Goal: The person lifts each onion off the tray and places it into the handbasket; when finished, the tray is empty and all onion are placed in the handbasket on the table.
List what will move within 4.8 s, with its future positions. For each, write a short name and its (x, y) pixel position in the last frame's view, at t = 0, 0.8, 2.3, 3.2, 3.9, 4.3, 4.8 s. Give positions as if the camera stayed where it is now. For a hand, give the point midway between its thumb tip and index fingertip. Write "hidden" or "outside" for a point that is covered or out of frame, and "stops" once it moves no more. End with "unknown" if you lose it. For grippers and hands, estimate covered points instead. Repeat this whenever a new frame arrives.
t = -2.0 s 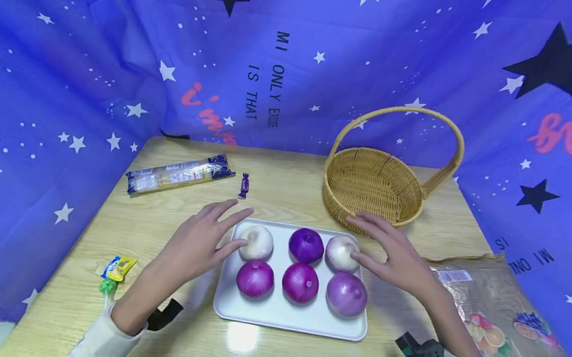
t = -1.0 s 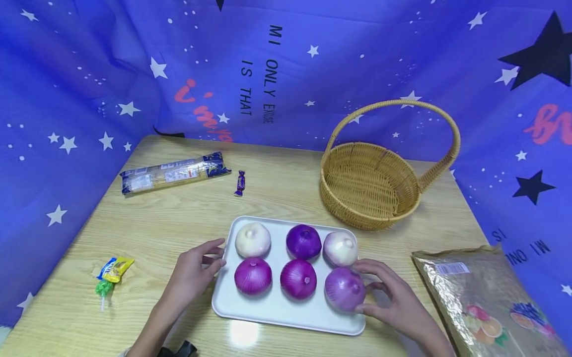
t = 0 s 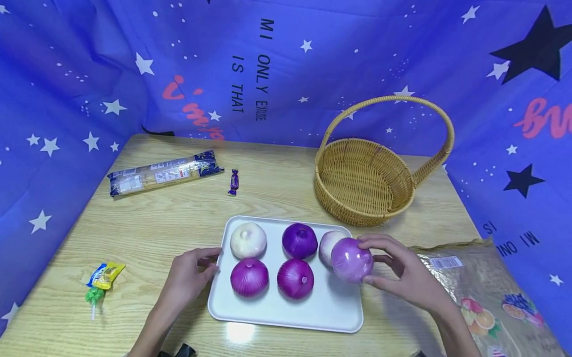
light purple onion: (351, 260) (372, 176) (373, 169) stops
right hand: (371, 261) (387, 174) (385, 167) (380, 160) (352, 204) (332, 241) (311, 276)

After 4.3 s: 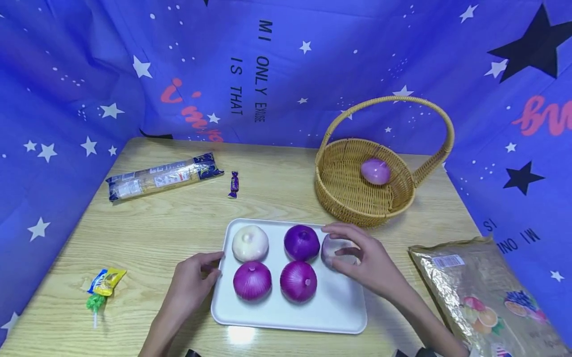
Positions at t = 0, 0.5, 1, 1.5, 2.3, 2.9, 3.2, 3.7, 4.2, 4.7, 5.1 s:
magenta onion: (299, 282) (299, 282) (299, 281) (295, 285) (303, 271) (340, 207) (357, 190) (371, 183) (371, 185) (372, 191) (373, 192)
right hand: (334, 243) (314, 278) (309, 284) (306, 286) (316, 271) (352, 207) (368, 187) (378, 179) (377, 180) (378, 185) (379, 185)

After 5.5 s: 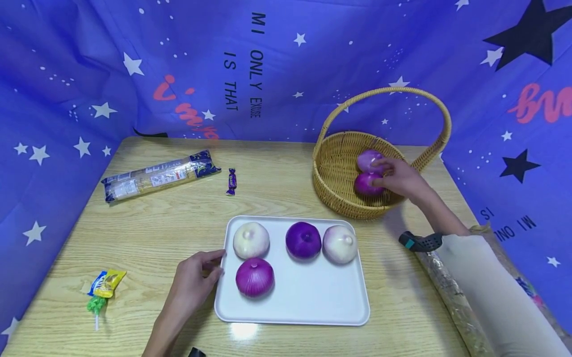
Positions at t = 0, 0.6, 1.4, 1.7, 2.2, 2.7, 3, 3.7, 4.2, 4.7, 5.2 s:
white onion with purple tinge: (340, 244) (340, 244) (339, 243) (339, 243) (339, 243) (338, 238) (341, 218) (348, 167) (345, 156) stops
right hand: (377, 174) (370, 193) (351, 235) (349, 236) (350, 237) (351, 232) (354, 214) (359, 163) (353, 151) (348, 150) (347, 151)

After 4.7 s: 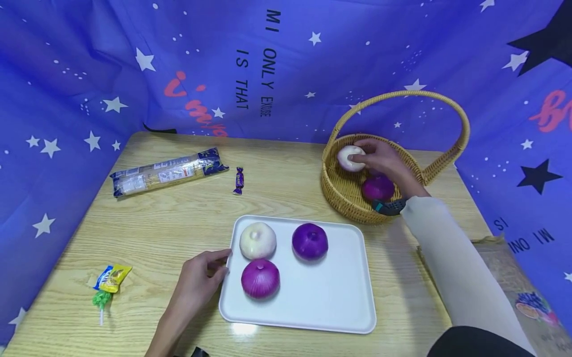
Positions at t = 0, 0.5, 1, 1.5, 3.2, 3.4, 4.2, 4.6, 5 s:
dark purple onion: (310, 242) (310, 242) (310, 242) (310, 242) (311, 243) (311, 243) (323, 219) (344, 181) (347, 174)
right hand: (359, 153) (358, 154) (358, 152) (359, 149) (322, 239) (322, 240) (338, 214) (358, 177) (356, 169)

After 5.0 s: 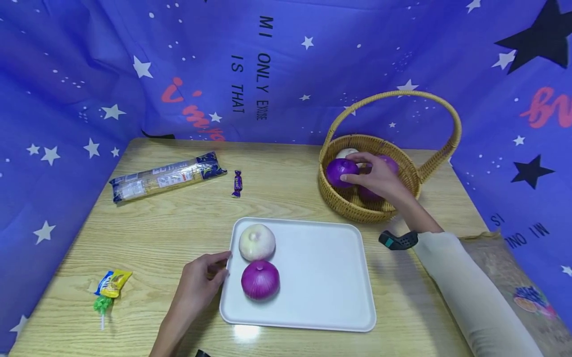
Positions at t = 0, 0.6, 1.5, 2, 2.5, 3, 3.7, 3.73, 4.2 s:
right hand: (352, 169) (347, 175) (352, 176) (334, 192) (304, 235) (286, 262) (279, 276) stops

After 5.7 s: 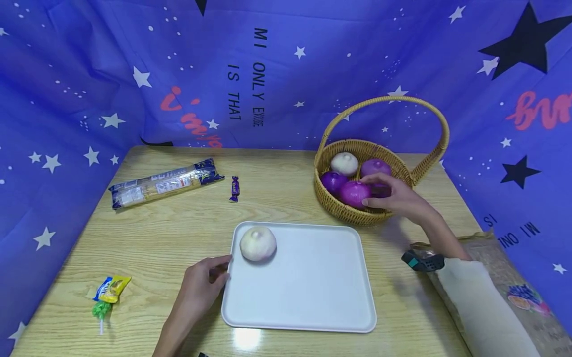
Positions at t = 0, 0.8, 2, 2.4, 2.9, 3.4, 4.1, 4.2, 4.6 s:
white onion: (257, 244) (257, 244) (257, 244) (257, 244) (257, 245) (256, 244) (300, 197) (313, 188) (352, 167)
right hand: (370, 191) (369, 198) (310, 214) (277, 235) (271, 239) (268, 240) (315, 197) (328, 187) (364, 166)

